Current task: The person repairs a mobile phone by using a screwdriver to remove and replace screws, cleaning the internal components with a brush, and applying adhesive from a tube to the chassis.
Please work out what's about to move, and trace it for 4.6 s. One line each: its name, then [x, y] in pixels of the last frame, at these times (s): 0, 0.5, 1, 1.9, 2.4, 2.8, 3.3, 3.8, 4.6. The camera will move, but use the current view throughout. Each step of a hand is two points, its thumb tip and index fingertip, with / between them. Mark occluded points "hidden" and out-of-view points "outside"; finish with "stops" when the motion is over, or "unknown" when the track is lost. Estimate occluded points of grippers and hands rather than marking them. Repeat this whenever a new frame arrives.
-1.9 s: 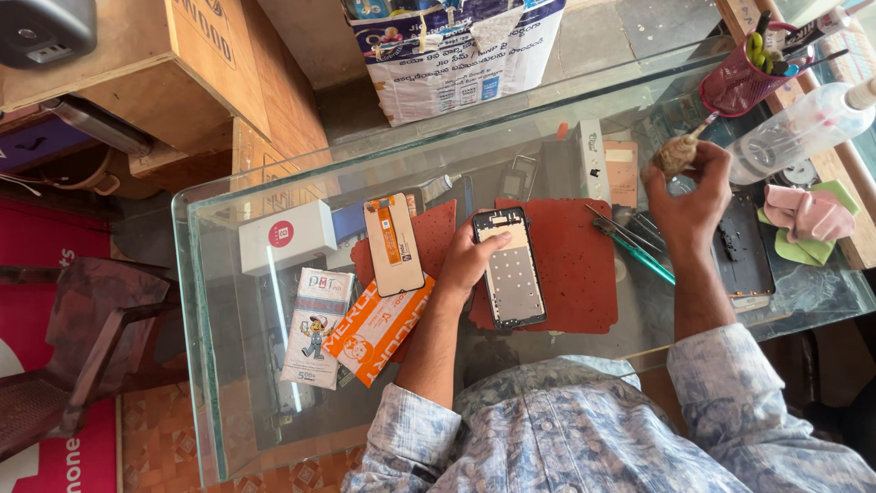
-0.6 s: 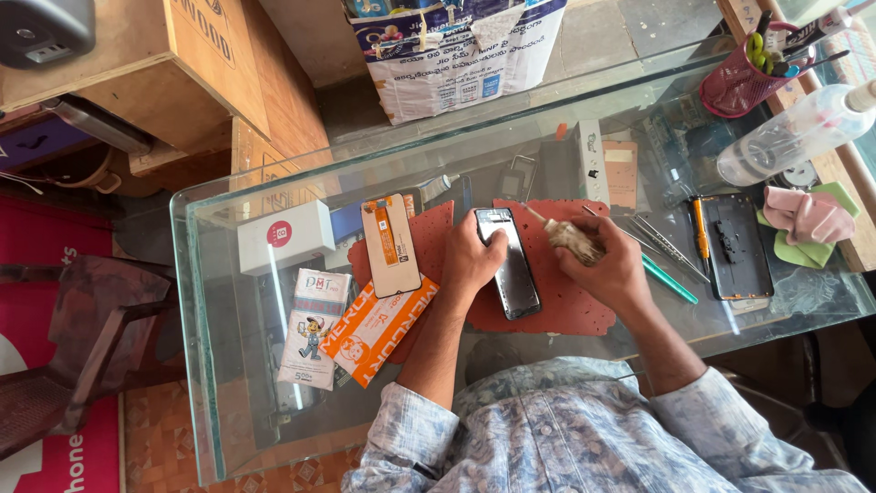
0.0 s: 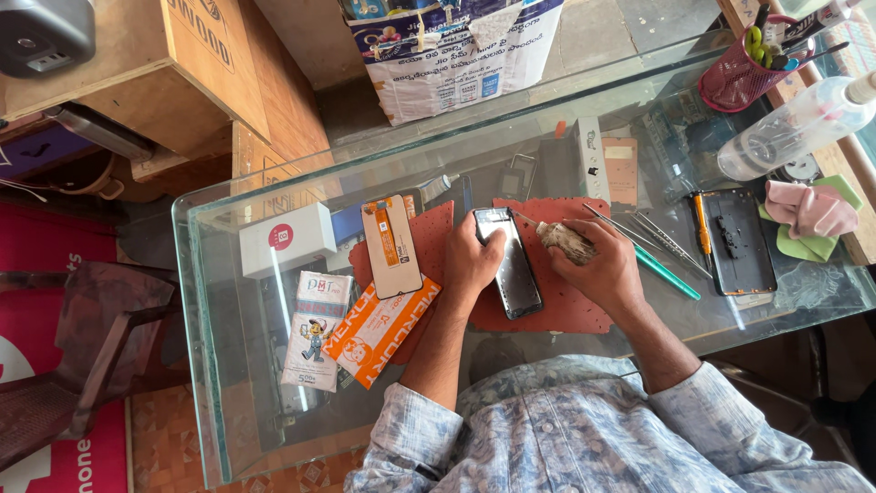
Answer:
phone chassis: [508, 263] [506, 262] [506, 262] [505, 259] [501, 243] [501, 243] [501, 242] [500, 250] [508, 261]
crusty brown glue bottle with nozzle: [567, 242] [575, 257] [574, 260] [597, 303] [608, 321] [604, 326] [605, 325] [624, 319] [610, 307]
left hand: [496, 230]/[493, 228] [494, 228]/[491, 228] [494, 228]/[489, 229] [494, 227]/[489, 229] [489, 214]/[486, 198] [489, 214]/[485, 197] [489, 215]/[486, 198] [486, 217]/[485, 213] [499, 226]/[500, 225]
right hand: [556, 253]/[568, 222] [565, 265]/[577, 235] [565, 269]/[576, 240] [586, 315]/[595, 283] [596, 332]/[605, 299] [592, 338]/[602, 303] [591, 337]/[601, 301] [613, 331]/[621, 296] [599, 323]/[603, 286]

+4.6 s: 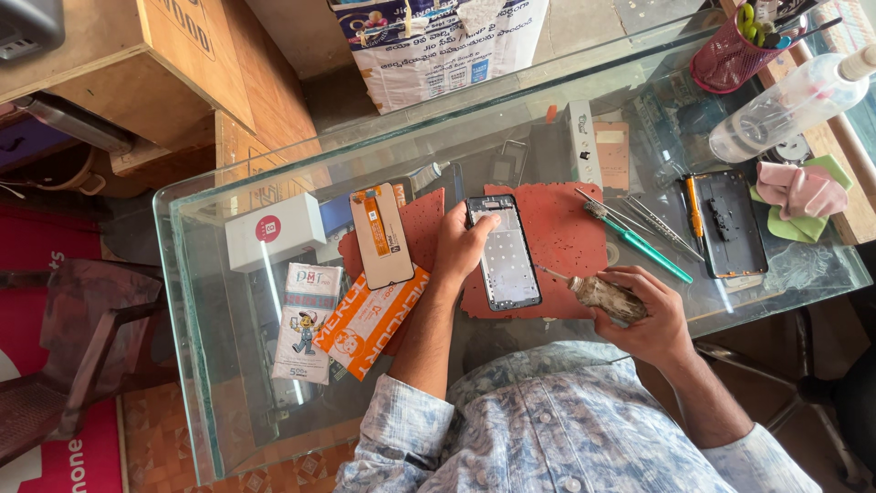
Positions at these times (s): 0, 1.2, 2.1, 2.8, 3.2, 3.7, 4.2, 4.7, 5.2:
crusty brown glue bottle with nozzle: [608, 297] [667, 140] stops
metal tweezers: [615, 212] [615, 212] [643, 170] [568, 212] [564, 215] [553, 206] [552, 193] [551, 186] [556, 203]
left hand: [494, 217]/[495, 215] [502, 221]/[499, 213] stops
right hand: [596, 312]/[600, 276] [655, 224]/[656, 209] [641, 185]/[644, 176] [547, 208]/[538, 200] [547, 215]/[537, 206] [539, 209]/[529, 203] [537, 201]/[536, 199] [538, 194]/[536, 191] [542, 208]/[547, 212]

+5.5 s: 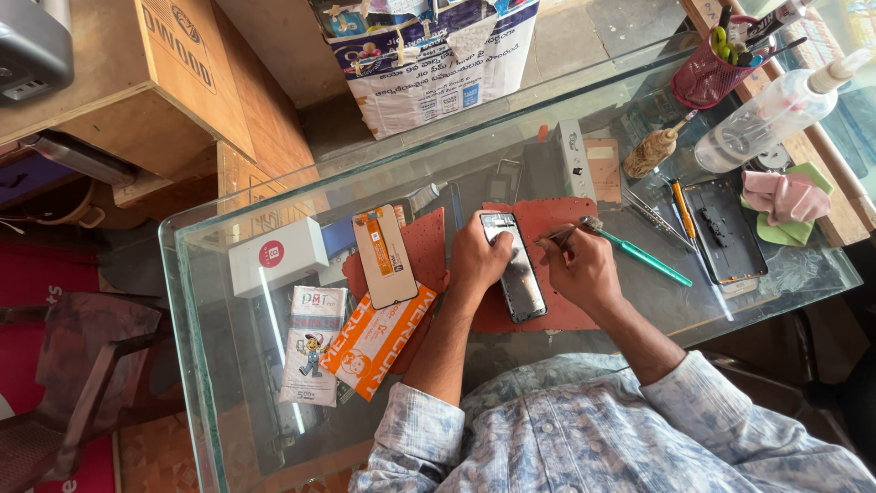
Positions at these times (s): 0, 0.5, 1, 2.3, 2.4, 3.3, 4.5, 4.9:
metal tweezers: [561, 231] [578, 273] [596, 287] [589, 300] [585, 302] [579, 312] [563, 280] [545, 247]
right hand: [543, 240]/[545, 241] [559, 280]/[557, 280] [578, 281]/[572, 270] [572, 290]/[573, 279] [571, 296]/[570, 277] [557, 303]/[553, 291] [534, 271]/[538, 266] [519, 232]/[517, 222]

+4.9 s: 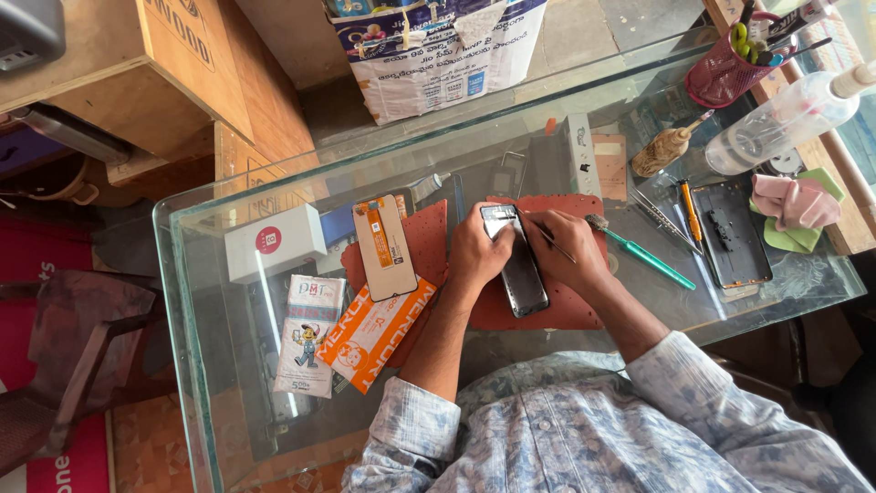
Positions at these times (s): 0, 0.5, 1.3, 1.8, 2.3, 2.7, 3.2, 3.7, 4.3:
metal tweezers: [552, 241] [549, 234] [578, 293] [580, 306] [550, 239] [548, 236] [564, 259] [592, 305] [592, 314]
right hand: [526, 225]/[525, 215] [524, 219]/[523, 209] [554, 285]/[552, 279] [552, 294]/[548, 282] [525, 224]/[523, 215] [522, 221]/[520, 211] [538, 250]/[538, 246] [559, 294]/[554, 289] [564, 299]/[558, 290]

